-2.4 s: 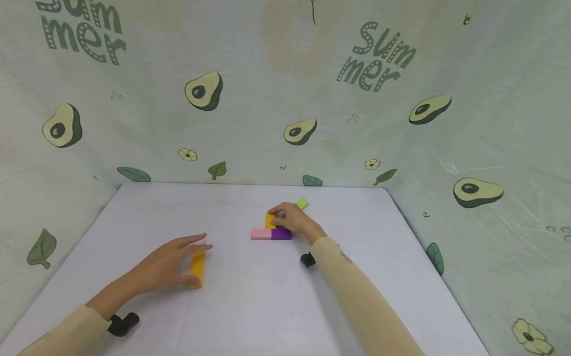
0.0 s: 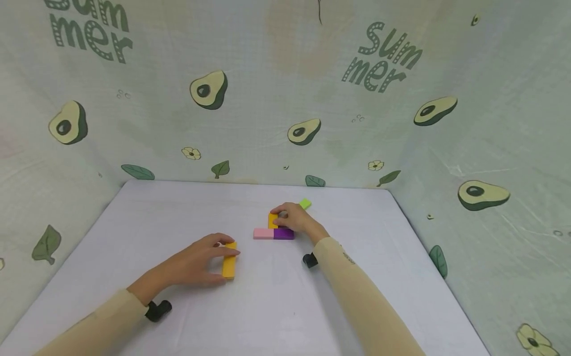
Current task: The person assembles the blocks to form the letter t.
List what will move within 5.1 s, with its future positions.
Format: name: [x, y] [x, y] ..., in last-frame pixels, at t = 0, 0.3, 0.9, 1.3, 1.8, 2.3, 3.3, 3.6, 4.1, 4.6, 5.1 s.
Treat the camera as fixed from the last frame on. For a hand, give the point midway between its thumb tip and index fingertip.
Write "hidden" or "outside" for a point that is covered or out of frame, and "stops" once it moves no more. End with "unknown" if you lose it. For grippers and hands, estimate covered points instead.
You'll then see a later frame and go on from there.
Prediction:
long yellow block: [229, 260] [239, 258] [258, 256] [268, 257] [273, 258] [273, 259] [274, 257] stops
left hand: [231, 271] [241, 270] [260, 267] [270, 267] [276, 270] [276, 269] [273, 267] stops

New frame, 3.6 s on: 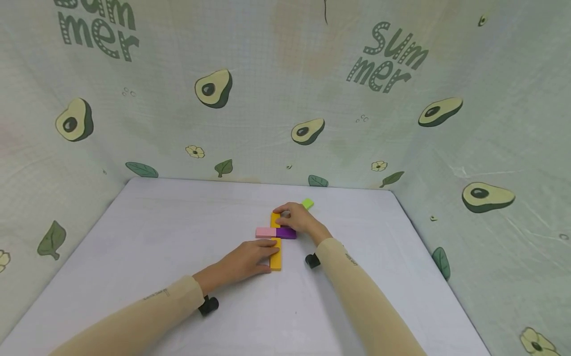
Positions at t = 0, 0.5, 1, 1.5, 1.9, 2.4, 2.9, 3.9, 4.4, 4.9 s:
right hand: [275, 218] [275, 219] [275, 218] [275, 218] [275, 218] [275, 218] [275, 218] [275, 217] [280, 213] [301, 226]

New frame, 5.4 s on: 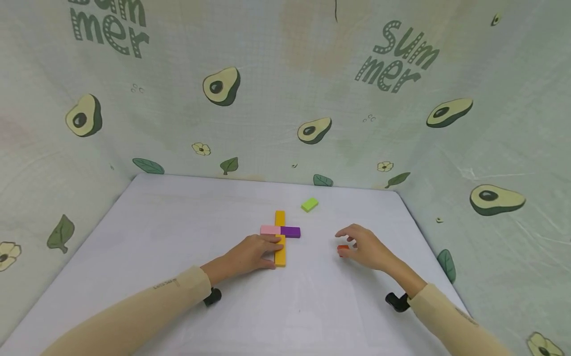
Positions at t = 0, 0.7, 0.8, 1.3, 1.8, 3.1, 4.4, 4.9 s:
small red-orange block: [343, 250] [344, 251] [344, 251] [344, 251] [343, 251] [310, 269] [290, 276] [289, 276]
right hand: [341, 247] [350, 257] [350, 257] [350, 257] [348, 257] [313, 275] [291, 282] [289, 282]

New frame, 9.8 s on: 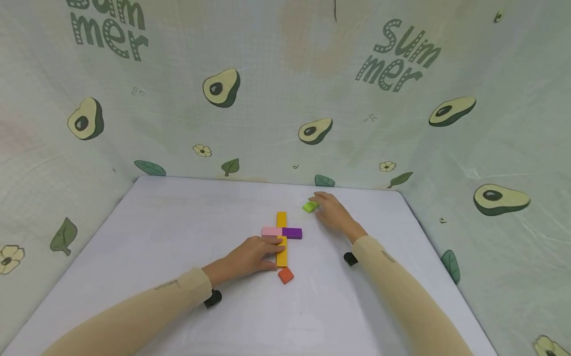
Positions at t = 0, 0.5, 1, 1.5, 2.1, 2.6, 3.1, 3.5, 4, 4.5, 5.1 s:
lime green block: [310, 206] [309, 207] [310, 207] [312, 209] [314, 213] [318, 222] [322, 232] [322, 247] [319, 263] [316, 272] [312, 281]
right hand: [316, 207] [308, 208] [309, 210] [311, 211] [313, 216] [317, 225] [322, 237] [320, 252] [316, 268] [313, 278] [308, 286]

